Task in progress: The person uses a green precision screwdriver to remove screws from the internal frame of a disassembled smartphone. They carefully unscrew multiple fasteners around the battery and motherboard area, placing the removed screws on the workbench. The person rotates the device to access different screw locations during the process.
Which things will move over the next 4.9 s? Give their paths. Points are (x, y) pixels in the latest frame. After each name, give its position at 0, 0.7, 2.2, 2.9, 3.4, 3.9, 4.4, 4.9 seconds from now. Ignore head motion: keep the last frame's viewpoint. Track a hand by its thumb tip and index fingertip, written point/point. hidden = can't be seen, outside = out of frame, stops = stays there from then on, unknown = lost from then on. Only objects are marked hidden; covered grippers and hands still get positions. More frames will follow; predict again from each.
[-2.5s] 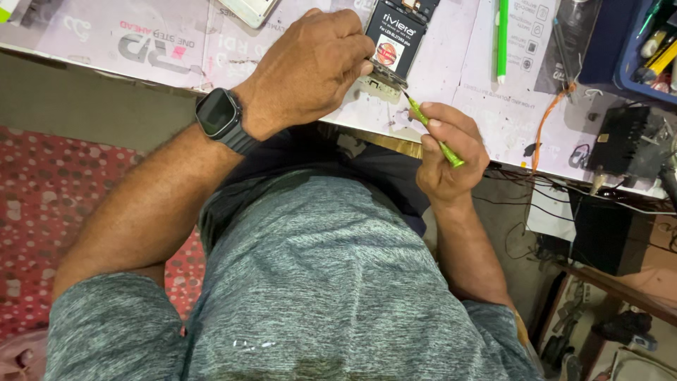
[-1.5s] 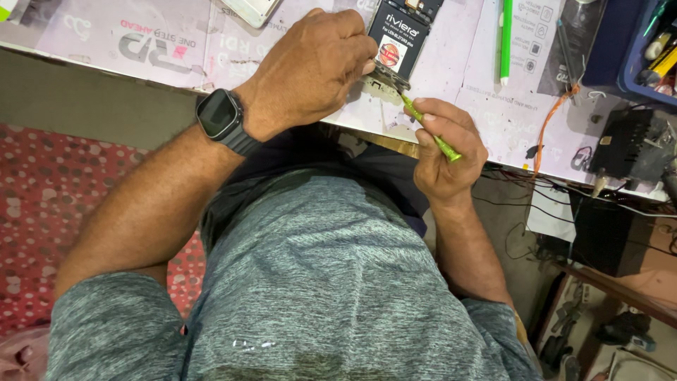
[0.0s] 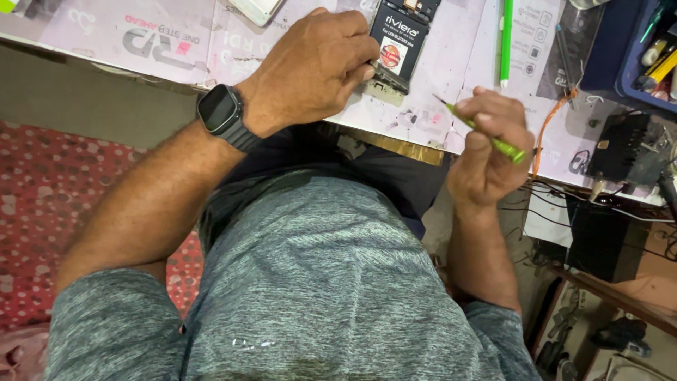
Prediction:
green precision screwdriver: (484, 131) (498, 89) (415, 66) (468, 76) (489, 75) (522, 70) (488, 87) (461, 86)
opened smartphone with black Riviera battery: (403, 29) (405, 24) (401, 25) outside outside outside outside outside
narrow black phone speaker cover: (389, 80) (390, 79) (390, 79) (431, 45) (443, 55) (468, 75) (444, 67) (416, 68)
left hand: (373, 76)/(368, 62) (364, 90)/(378, 47) (396, 37)/(382, 32) outside (438, 21)/outside (466, 25)/(450, 7) (443, 19)/outside (398, 27)/outside
right hand: (478, 136)/(483, 119) (499, 92)/(504, 73) (414, 76)/(417, 44) (410, 77)/(455, 32) (441, 74)/(463, 36) (497, 65)/(475, 49) (439, 85)/(461, 43) (416, 80)/(438, 58)

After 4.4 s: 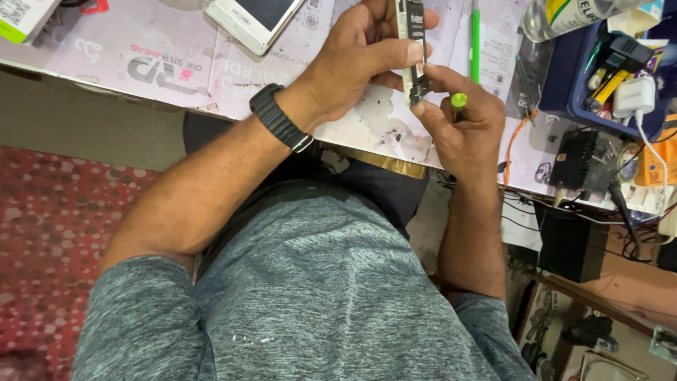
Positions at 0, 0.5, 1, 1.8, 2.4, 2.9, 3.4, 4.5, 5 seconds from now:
green precision screwdriver: (458, 106) (434, 105) (415, 98) (404, 98) (408, 100) (466, 109) (428, 115) (422, 126) (420, 112)
opened smartphone with black Riviera battery: (413, 30) (391, 33) (397, 46) (388, 62) (390, 65) (399, 68) (396, 75) (388, 87) (393, 75)
narrow black phone speaker cover: (419, 89) (395, 90) (379, 97) (374, 105) (382, 109) (375, 114) stops
left hand: (415, 49)/(426, 22) (377, 56)/(401, 28) (389, 54)/(394, 53) (362, 71)/(358, 65) (360, 110)/(361, 100) (351, 102)/(358, 100) (350, 114)/(367, 99) (349, 124)/(363, 108) (347, 115)/(364, 98)
right hand: (416, 105)/(432, 68) (395, 101)/(413, 81) (379, 112)/(402, 94) (378, 121)/(398, 104) (378, 123)/(399, 105) (479, 106)/(452, 109) (436, 111)/(427, 115) (428, 122)/(417, 125) (420, 108)/(417, 113)

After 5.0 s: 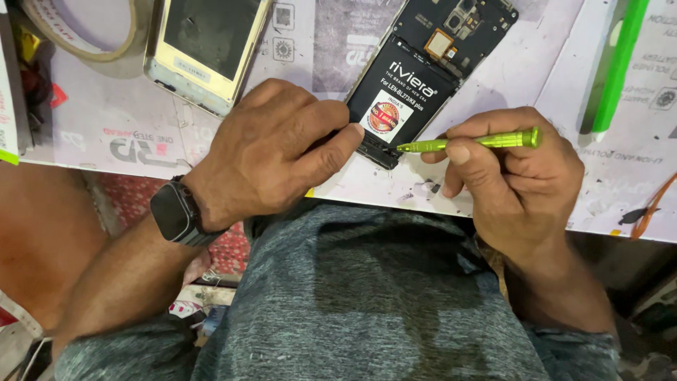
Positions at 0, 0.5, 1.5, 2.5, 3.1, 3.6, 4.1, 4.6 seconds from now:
green precision screwdriver: (463, 143) (464, 140) (491, 152) (454, 155) (429, 158) (435, 158) (447, 152) (431, 151)
opened smartphone with black Riviera battery: (421, 71) (421, 66) (405, 73) (393, 91) (391, 86) (382, 93) stops
narrow black phone speaker cover: (378, 152) (378, 152) (378, 152) (378, 152) (371, 141) (372, 137) (381, 135) (386, 141)
left hand: (336, 149)/(357, 130) (337, 147)/(356, 127) (337, 142)/(353, 122) (324, 137)/(331, 127) (326, 128)/(330, 120) (327, 125)/(329, 114) (332, 115)/(337, 115) (352, 110)/(321, 49)
right hand: (461, 141)/(462, 139) (458, 141)/(461, 137) (513, 158)/(508, 145) (412, 156)/(415, 136) (399, 154)/(402, 138) (406, 151)/(406, 135) (412, 146)/(417, 135) (404, 140)/(407, 129)

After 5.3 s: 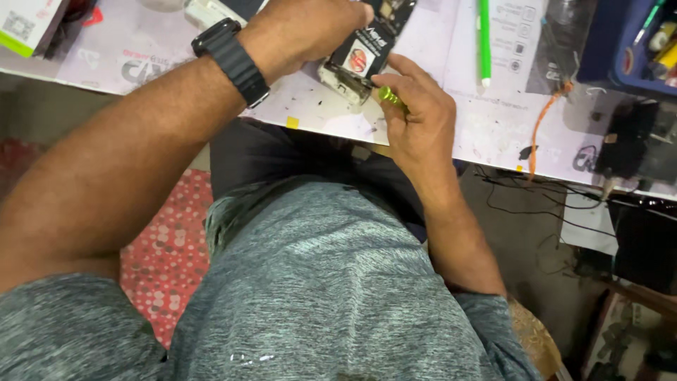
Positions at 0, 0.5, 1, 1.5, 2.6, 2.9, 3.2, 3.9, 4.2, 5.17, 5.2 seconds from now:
green precision screwdriver: (394, 98) (429, 83) (430, 76) (425, 71) (494, 75) (424, 80) (445, 72) (472, 68) (509, 68) (424, 18) (410, 16)
opened smartphone with black Riviera battery: (371, 39) (373, 36) (368, 32) (364, 32) (365, 26) (370, 21) (360, 21) (376, 32) (380, 38) (379, 46) (380, 50)
narrow black phone speaker cover: (349, 78) (369, 68) (365, 57) (363, 63) (367, 62) (370, 62) (387, 50) (408, 16) (442, 11) outside outside
left hand: (361, 16)/(353, 38) (365, 4)/(367, 23) (357, 18)/(365, 25) (354, 38)/(367, 37) (351, 52)/(354, 46) (353, 53)/(356, 47) (340, 5)/(352, 41) (375, 65)/(376, 51) (356, 67)/(362, 29) (360, 76)/(366, 41) (362, 76)/(369, 40)
right hand: (382, 95)/(377, 77) (398, 82)/(395, 72) (395, 71)/(395, 66) (391, 69)/(390, 68) (461, 53)/(439, 65) (385, 89)/(394, 65) (409, 61)/(411, 53) (436, 18)/(444, 9) (473, 20)/(482, 10) outside outside

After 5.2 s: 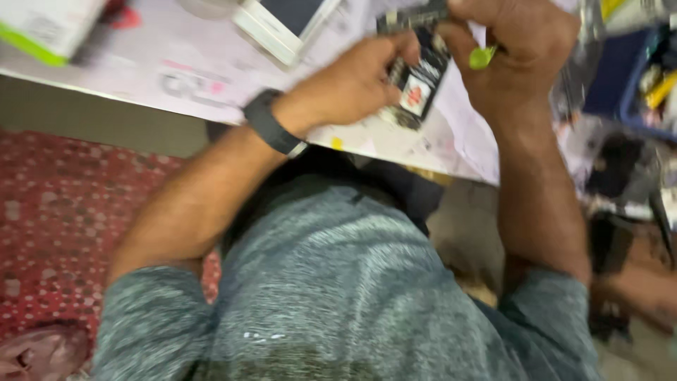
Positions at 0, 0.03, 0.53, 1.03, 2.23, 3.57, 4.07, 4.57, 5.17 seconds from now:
green precision screwdriver: (483, 56) (472, 53) outside hidden (490, 123) (443, 75) (432, 86) (278, 25) (451, 61)
opened smartphone with black Riviera battery: (424, 70) (423, 73) (424, 76) (425, 71) (491, 36) (413, 70) (365, 104) stops
narrow black phone speaker cover: (413, 18) (400, 16) (307, 2) (313, 18) stops
left hand: (400, 95)/(412, 63) (402, 95)/(416, 63) (410, 99)/(423, 68) (386, 97)/(399, 71) (424, 32)/(436, 2) (394, 89)/(383, 54) outside outside (304, 66)/(297, 35)
right hand: (449, 25)/(461, 15) (442, 23)/(451, 9) outside (449, 21)/(457, 16) (474, 105)/(488, 97) (437, 85)/(446, 78) (440, 90)/(448, 83) (291, 41)/(295, 22) (420, 74)/(431, 76)

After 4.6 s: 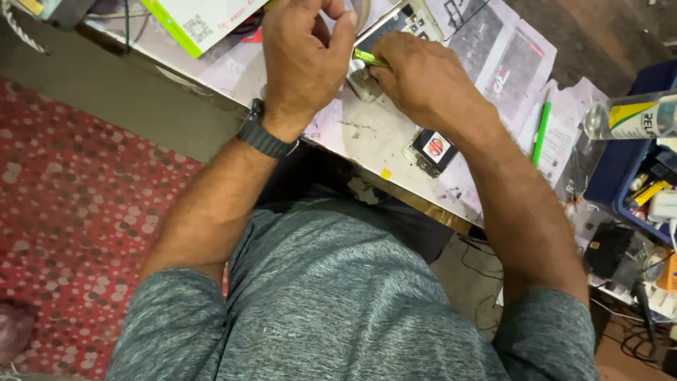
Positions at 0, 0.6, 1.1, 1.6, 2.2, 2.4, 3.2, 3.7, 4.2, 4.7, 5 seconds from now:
green precision screwdriver: (369, 58) (507, 116) (458, 133) (452, 132) (492, 161) (493, 165) stops
opened smartphone with black Riviera battery: (437, 143) (437, 143) (458, 105) (463, 105) (499, 99) (511, 104) (500, 103) (493, 104) stops
left hand: (350, 14)/(339, 13) (390, 94)/(394, 68) (424, 121)/(416, 95) unknown
right hand: (377, 72)/(383, 59) (478, 121)/(486, 125) (427, 148)/(458, 126) (424, 143)/(457, 122) (452, 155)/(477, 125) (450, 159)/(468, 124) (447, 165)/(465, 127) stops

